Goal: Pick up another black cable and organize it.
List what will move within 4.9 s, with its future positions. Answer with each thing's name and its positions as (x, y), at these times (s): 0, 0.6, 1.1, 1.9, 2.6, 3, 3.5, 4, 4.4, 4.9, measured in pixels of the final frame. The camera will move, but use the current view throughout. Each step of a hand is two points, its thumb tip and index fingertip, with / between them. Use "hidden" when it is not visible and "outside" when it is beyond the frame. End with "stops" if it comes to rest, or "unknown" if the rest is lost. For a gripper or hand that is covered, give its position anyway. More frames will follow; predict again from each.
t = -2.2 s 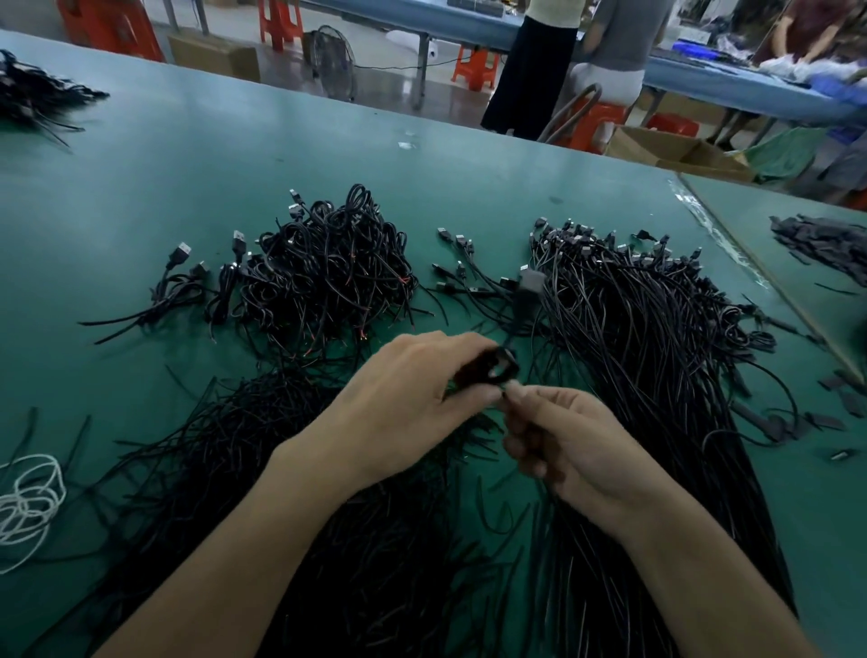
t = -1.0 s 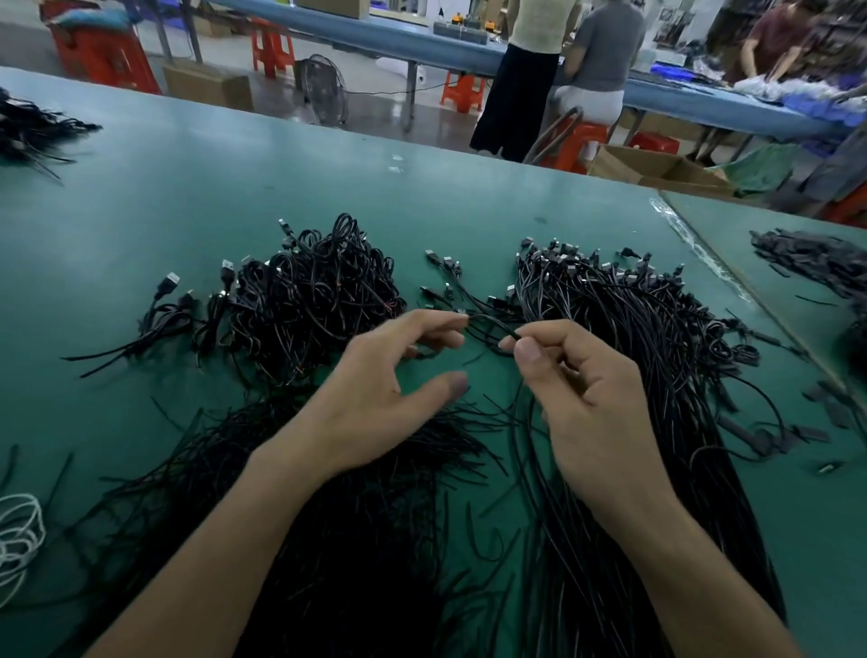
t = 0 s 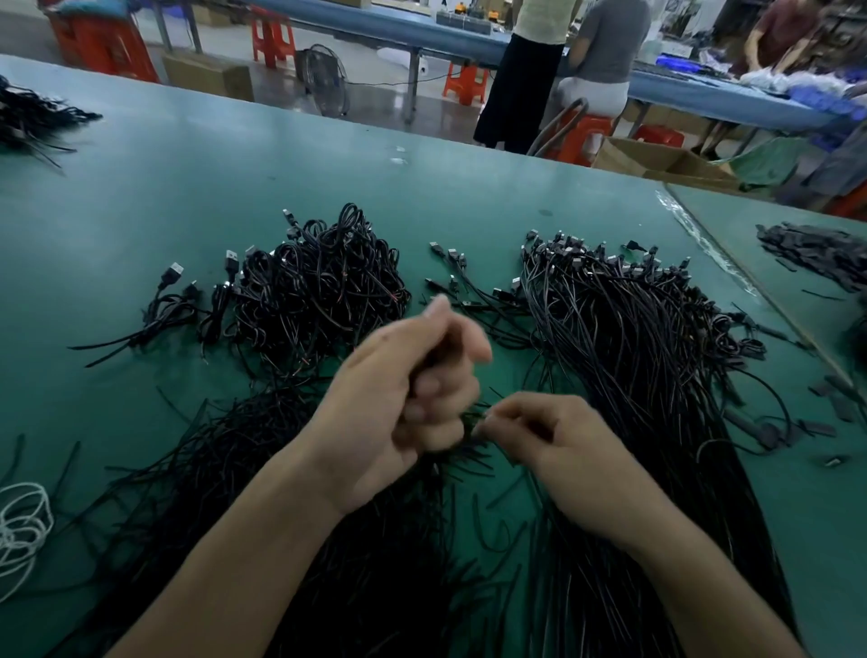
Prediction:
black USB cable: (454, 427) (464, 408) (454, 397) (465, 403) (468, 427) (432, 383) (406, 358) (431, 373) (442, 375) (434, 366)
black twist tie: hidden hidden hidden hidden hidden hidden hidden (493, 376) (421, 364) (411, 364)
left hand: (452, 299)/(485, 364) (494, 341)/(473, 439) (467, 349)/(491, 392) (479, 368)/(496, 419) (479, 355)/(493, 408) (437, 324)/(451, 400) (394, 305)/(417, 371) (426, 334)/(445, 412) (429, 316)/(474, 368) (414, 304)/(463, 384)
right hand: (480, 421)/(473, 434) (499, 366)/(487, 392) (461, 421)/(465, 437) (460, 439)/(467, 460) (482, 390)/(485, 390) (530, 348)/(501, 394) (516, 455)/(506, 438) (526, 386)/(508, 386) (456, 396)/(447, 370) (446, 404)/(440, 408)

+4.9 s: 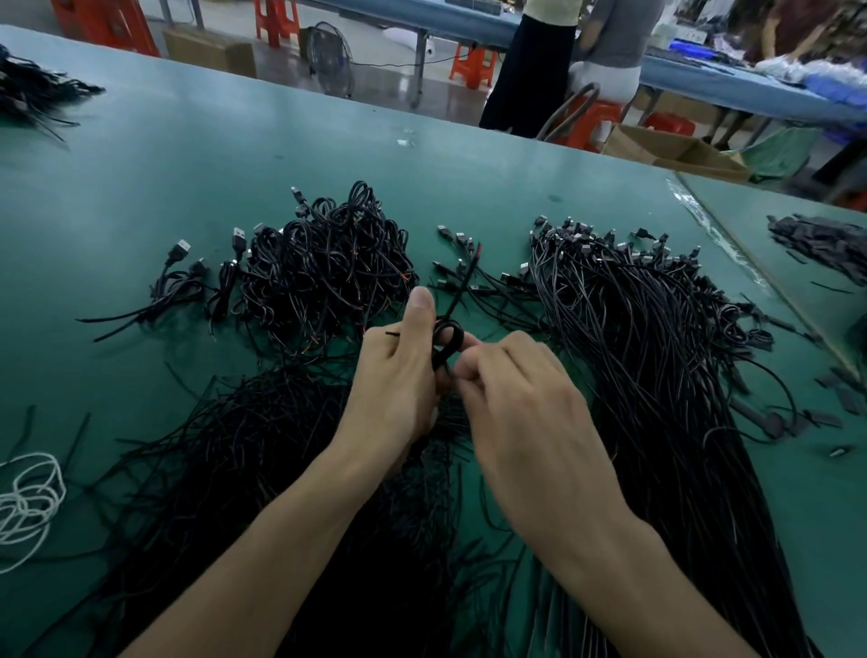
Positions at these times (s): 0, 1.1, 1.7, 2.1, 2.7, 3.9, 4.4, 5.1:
black USB cable: (446, 345) (474, 424) (497, 351) (504, 335) (507, 353) (495, 356) (495, 374) (353, 333)
left hand: (426, 282)/(475, 364) (500, 453)/(515, 436) (508, 359)/(524, 337) (490, 347)/(497, 300) (525, 383)/(495, 376) (456, 328)/(494, 355) (491, 413)/(494, 375) (329, 229)/(303, 201)
right hand: (457, 383)/(451, 387) (465, 412)/(468, 408) (512, 344)/(504, 355) (513, 349)/(503, 366) (516, 358)/(512, 377) (498, 368)/(497, 382) (482, 393)/(484, 420) (544, 391)/(536, 395)

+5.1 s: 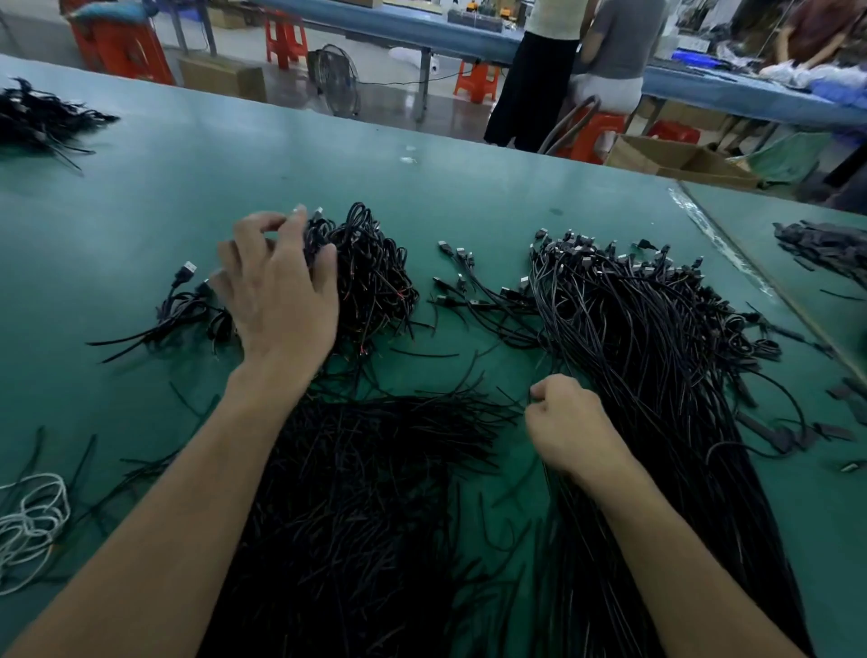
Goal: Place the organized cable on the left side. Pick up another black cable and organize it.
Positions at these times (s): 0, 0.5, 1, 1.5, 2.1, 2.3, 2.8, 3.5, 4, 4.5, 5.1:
black USB cable: (344, 354) (220, 322) stops
black USB cable: (531, 393) (471, 380) (496, 308) (474, 373) (496, 391) (433, 397) (504, 373) (458, 375) (422, 380) (475, 414) (471, 436)
left hand: (327, 249)/(302, 223) (471, 360)/(492, 347) (395, 256)/(385, 308) (479, 351)/(441, 380) (490, 341)/(476, 428) (413, 269)/(480, 283) (506, 341)/(493, 438) (480, 344)/(488, 400) (416, 279)/(484, 290) (503, 345)/(484, 453) (493, 345)/(532, 417)
right hand: (542, 405)/(536, 409) (475, 404)/(469, 434) (627, 342)/(627, 399) (497, 383)/(471, 384) (515, 365)/(499, 399) (455, 422)/(450, 458) (519, 354)/(518, 367) (468, 393)/(475, 404) (442, 439)/(414, 451) (486, 404)/(492, 410) (480, 377)/(495, 378)

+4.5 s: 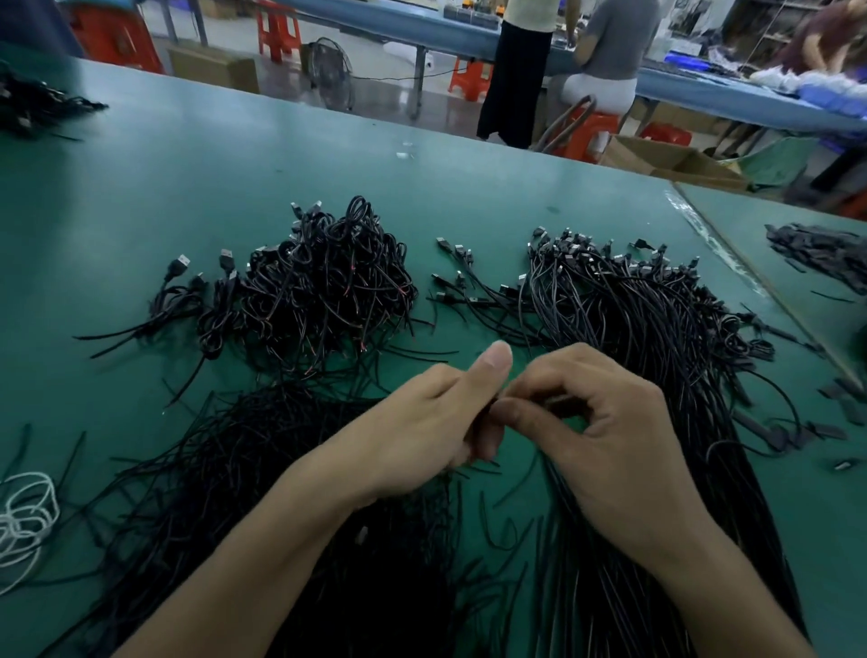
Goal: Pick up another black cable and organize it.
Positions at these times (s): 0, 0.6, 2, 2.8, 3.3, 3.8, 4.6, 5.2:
black USB cable: (482, 414) (477, 436) (454, 383) (424, 463) (481, 451) (474, 456) (472, 420) (478, 447)
black twist tie: hidden hidden (544, 380) (430, 368) hidden hidden hidden hidden
left hand: (512, 344)/(491, 454) (499, 343)/(538, 417) (481, 337)/(477, 410) (475, 343)/(449, 415) (539, 521)/(522, 498) (514, 493)/(496, 485) (505, 432)/(492, 448) (501, 463)/(509, 494)
right hand: (493, 403)/(499, 410) (487, 376)/(503, 378) (550, 349)/(553, 358) (456, 408)/(460, 418) (471, 429)/(475, 431) (479, 460)/(468, 443) (488, 405)/(498, 415) (482, 443)/(475, 445)

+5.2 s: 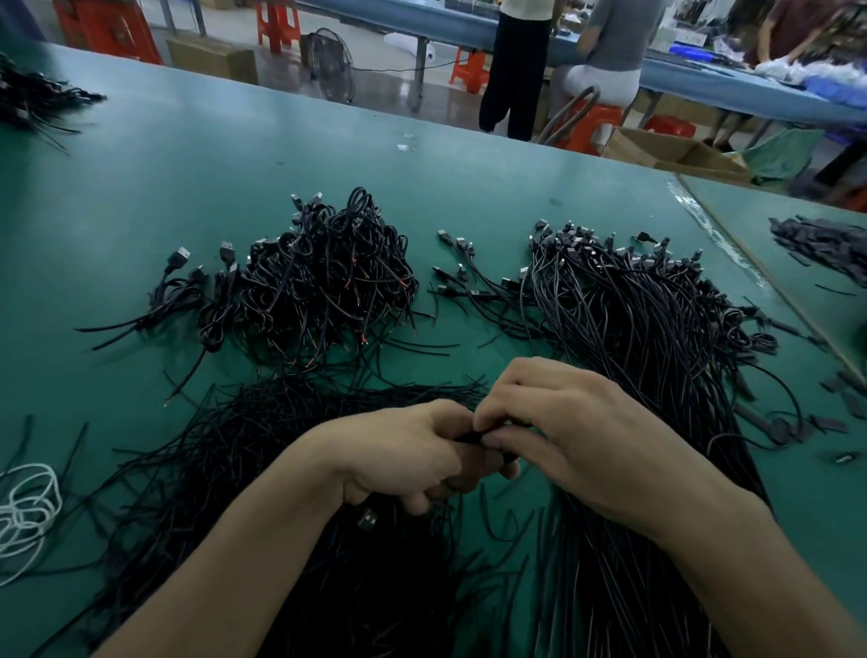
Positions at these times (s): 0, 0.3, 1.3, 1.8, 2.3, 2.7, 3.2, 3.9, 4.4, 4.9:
black USB cable: (481, 438) (480, 455) (488, 335) (492, 386) (502, 347) (473, 408) (493, 342) (475, 362) (292, 205) (300, 231)
black USB cable: hidden hidden hidden hidden hidden hidden hidden hidden (529, 368) (469, 350)
left hand: (503, 454)/(512, 485) (502, 462)/(514, 496) (510, 356)/(511, 353) (489, 323)/(510, 359) (473, 347)/(517, 362) (521, 352)/(511, 386) (471, 332)/(522, 387) (477, 394)/(479, 381) (321, 221)/(280, 210) (468, 359)/(494, 307)
right hand: (484, 434)/(477, 436) (477, 443)/(475, 449) (508, 350)/(503, 355) (502, 366)/(499, 381) (496, 359)/(492, 372) (492, 376)/(488, 388) (498, 358)/(494, 356) (483, 393)/(479, 414) (533, 373)/(533, 362) (470, 340)/(462, 361)

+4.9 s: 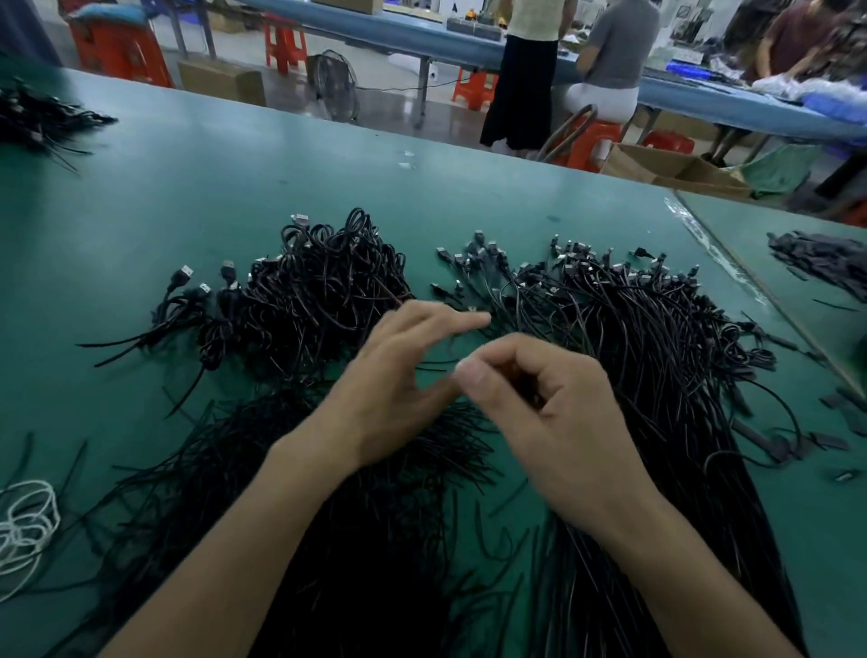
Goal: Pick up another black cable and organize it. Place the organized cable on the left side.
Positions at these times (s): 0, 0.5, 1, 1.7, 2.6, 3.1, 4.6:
black USB cable: (458, 369) (481, 328) (488, 370) (454, 398) (483, 421) (431, 383) (419, 359)
left hand: (461, 376)/(487, 325) (416, 285)/(386, 331) (496, 380)/(426, 435) (479, 346)/(506, 389) (503, 364)/(500, 460) (434, 313)/(485, 342) (416, 311)/(418, 392)
right hand: (459, 360)/(452, 380) (605, 370)/(610, 404) (539, 363)/(521, 378) (467, 436)/(475, 469) (480, 411)/(495, 417) (447, 464)/(449, 494) (483, 432)/(489, 431)

